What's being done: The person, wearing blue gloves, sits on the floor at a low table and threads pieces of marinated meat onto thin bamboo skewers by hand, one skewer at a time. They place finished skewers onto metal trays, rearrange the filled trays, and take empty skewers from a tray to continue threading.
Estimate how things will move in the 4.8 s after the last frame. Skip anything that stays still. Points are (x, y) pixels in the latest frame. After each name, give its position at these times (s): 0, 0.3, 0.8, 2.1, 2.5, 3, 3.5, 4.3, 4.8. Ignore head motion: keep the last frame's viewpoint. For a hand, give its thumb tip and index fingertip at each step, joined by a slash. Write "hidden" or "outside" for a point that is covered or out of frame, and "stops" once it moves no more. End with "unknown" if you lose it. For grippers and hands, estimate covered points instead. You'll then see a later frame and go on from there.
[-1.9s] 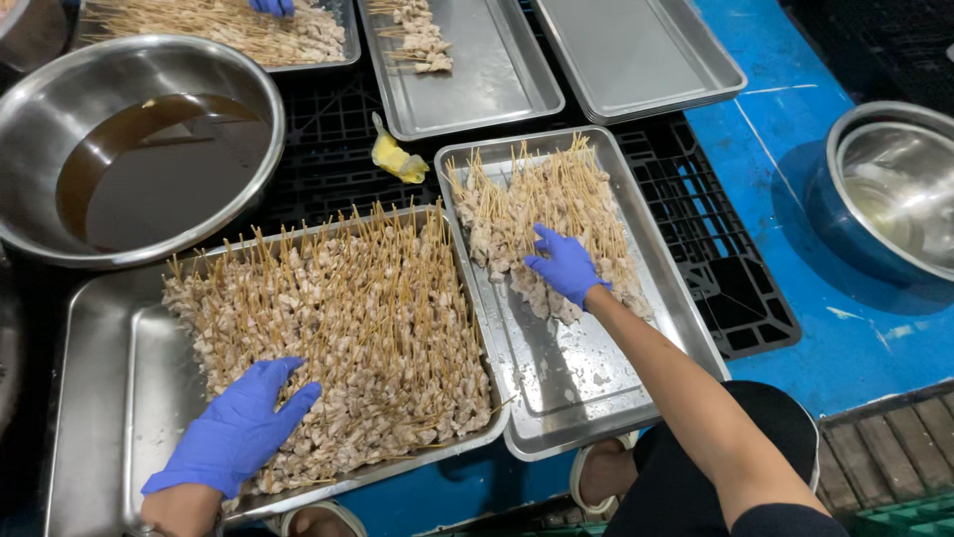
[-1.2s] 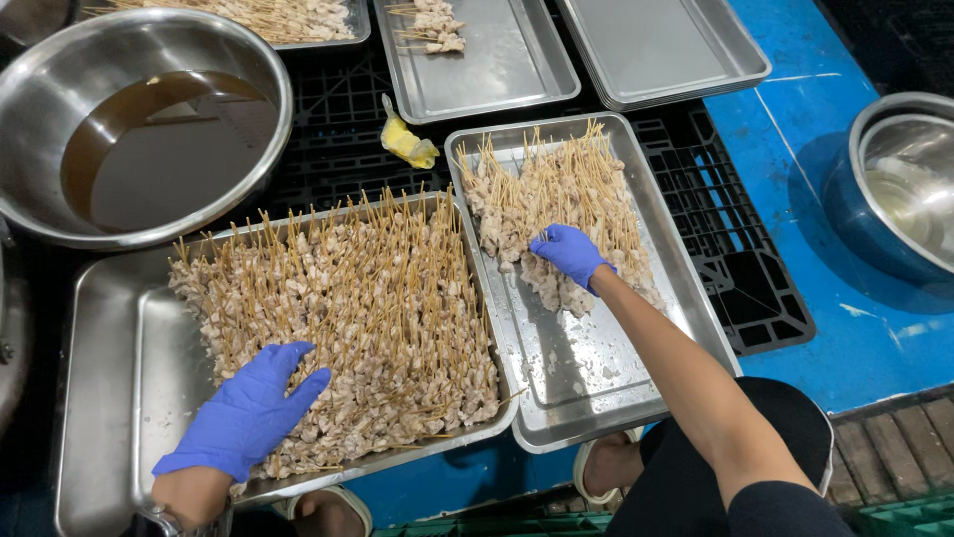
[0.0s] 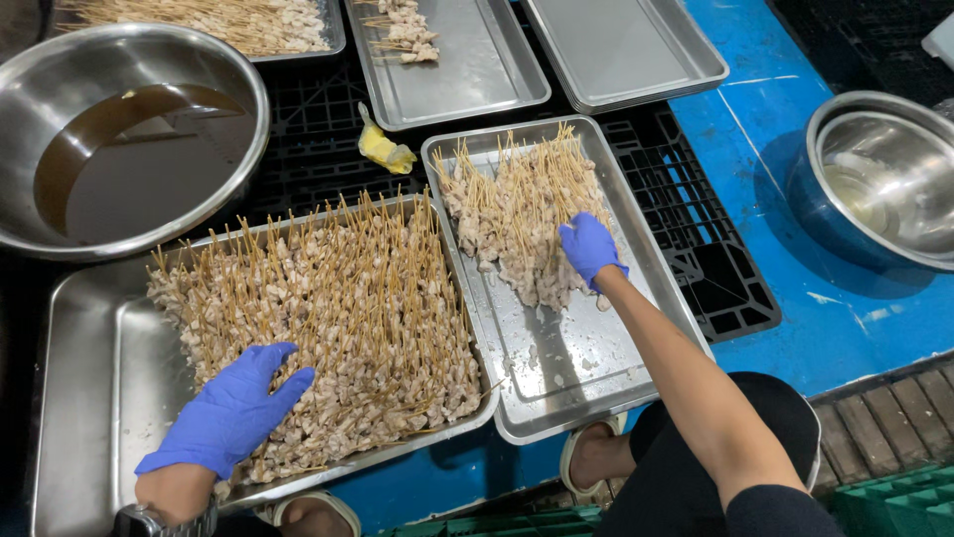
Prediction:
large bunch of meat skewers: (540, 277) (540, 277) (540, 277) (512, 319) (529, 333) stops
single meat skewer: hidden hidden hidden hidden hidden hidden hidden (558, 363) (586, 367)
right hand: (554, 223)/(563, 216) (540, 236)/(548, 234) (533, 237)/(548, 246) (507, 333)/(510, 302) (543, 345)/(541, 331) (549, 340)/(554, 327) (562, 323)/(564, 316) (541, 327)/(542, 327) (565, 331)/(578, 331)

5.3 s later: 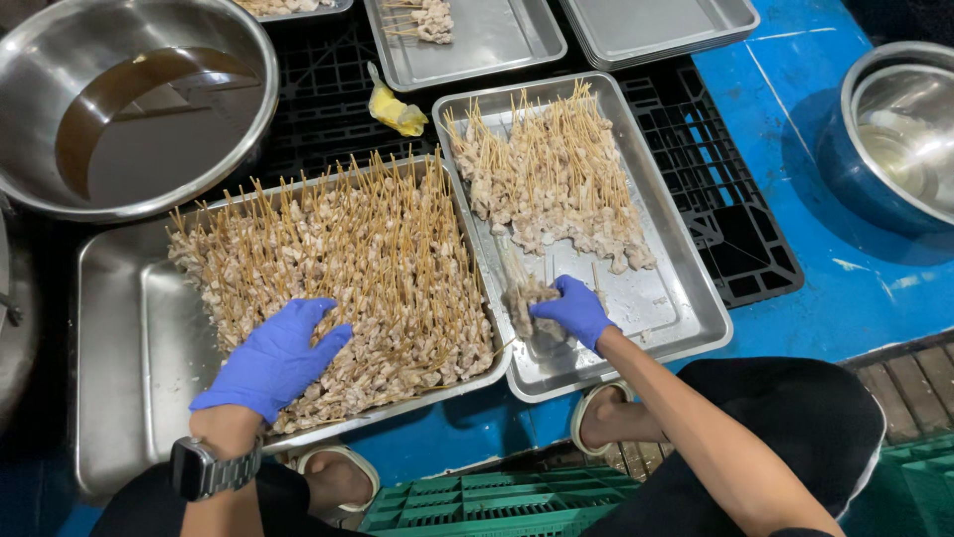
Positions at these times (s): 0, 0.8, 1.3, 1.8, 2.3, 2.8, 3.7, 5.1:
large bunch of meat skewers: (529, 306) (543, 279) (486, 283) (484, 279) (454, 264) (438, 263) stops
left hand: (346, 331)/(326, 305) (485, 321)/(481, 285) (483, 299)/(483, 278) (483, 296)/(482, 273) (457, 279)/(452, 262) (439, 278)/(438, 253) stops
right hand: (529, 308)/(552, 296) (555, 265)/(552, 253) (506, 304)/(504, 276) (501, 305)/(507, 281) (548, 247)/(539, 237) (524, 298)/(538, 298) (530, 300)/(531, 303) (532, 315)/(534, 309)

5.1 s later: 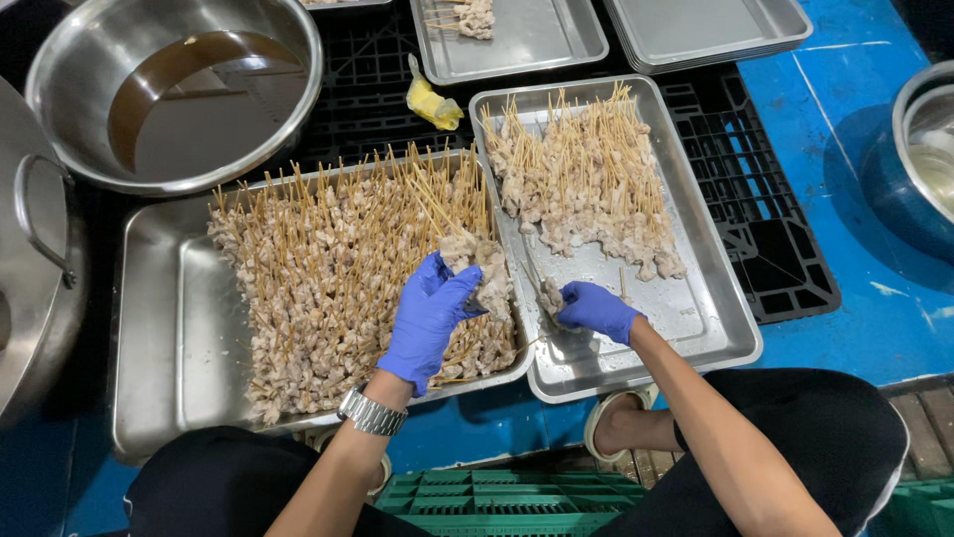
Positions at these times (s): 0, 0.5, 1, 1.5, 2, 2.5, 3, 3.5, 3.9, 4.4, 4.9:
large bunch of meat skewers: (473, 260) (472, 257) (474, 257) (472, 257) (474, 256) (473, 256) (473, 257) (474, 261) (476, 262) (513, 286) (505, 281)
small bunch of meat skewers: (550, 300) (553, 299) (568, 305) (566, 307) (558, 307) (553, 300) (553, 297) (559, 301) (560, 299) (536, 291) (531, 281)
left hand: (472, 272)/(471, 249) (472, 271)/(471, 249) (475, 272)/(475, 247) (474, 271)/(472, 248) (475, 273)/(473, 250) (474, 273)/(474, 248) (475, 272)/(473, 247) (473, 273)/(473, 248) (478, 276)/(477, 260) (520, 308)/(518, 276) (513, 309)/(499, 275)
right hand: (556, 316)/(557, 310) (561, 318)/(567, 306) (587, 314)/(593, 302) (572, 313)/(579, 304) (564, 328)/(578, 315) (566, 308)/(575, 305) (563, 297)/(563, 298) (619, 292)/(639, 297) (566, 282)/(568, 270) (540, 311)/(532, 270) (524, 305)/(526, 282)

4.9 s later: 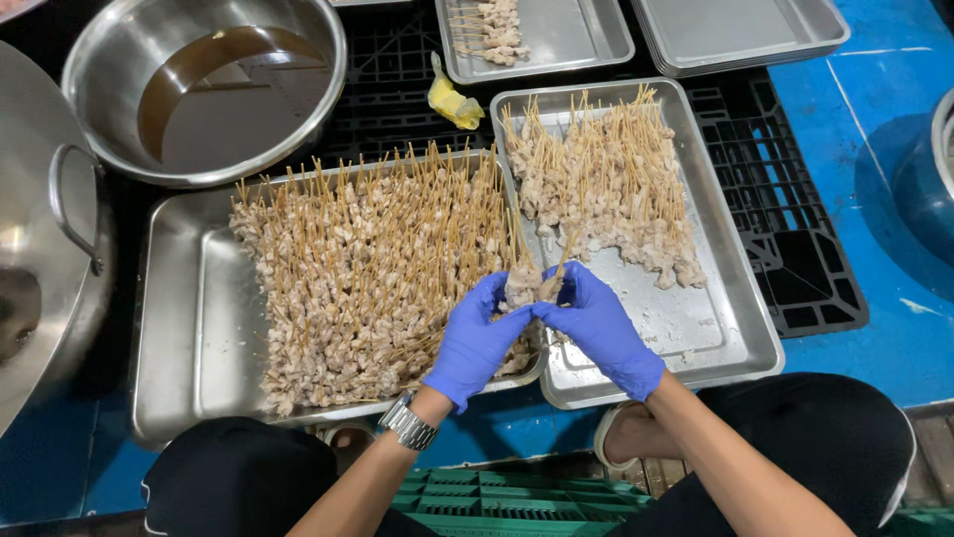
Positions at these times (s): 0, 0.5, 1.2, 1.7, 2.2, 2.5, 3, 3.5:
large bunch of meat skewers: (520, 285) (505, 282) (505, 278) (499, 275) (500, 277) (501, 278) (482, 288) (494, 294)
small bunch of meat skewers: (550, 288) (534, 283) (534, 281) (532, 280) (537, 283) stops
left hand: (528, 313)/(515, 278) (515, 290)/(521, 273) (518, 292)/(505, 265) (513, 285)/(512, 264) (512, 284)/(505, 263) (513, 283)/(509, 264) (502, 283)/(503, 273) (525, 309)/(522, 287)
right hand: (539, 310)/(541, 286) (537, 306)/(529, 281) (528, 307)/(520, 274) (528, 299)/(522, 274) (539, 298)/(535, 271) (544, 292)/(539, 270) (548, 283)/(544, 265) (540, 309)/(541, 291)

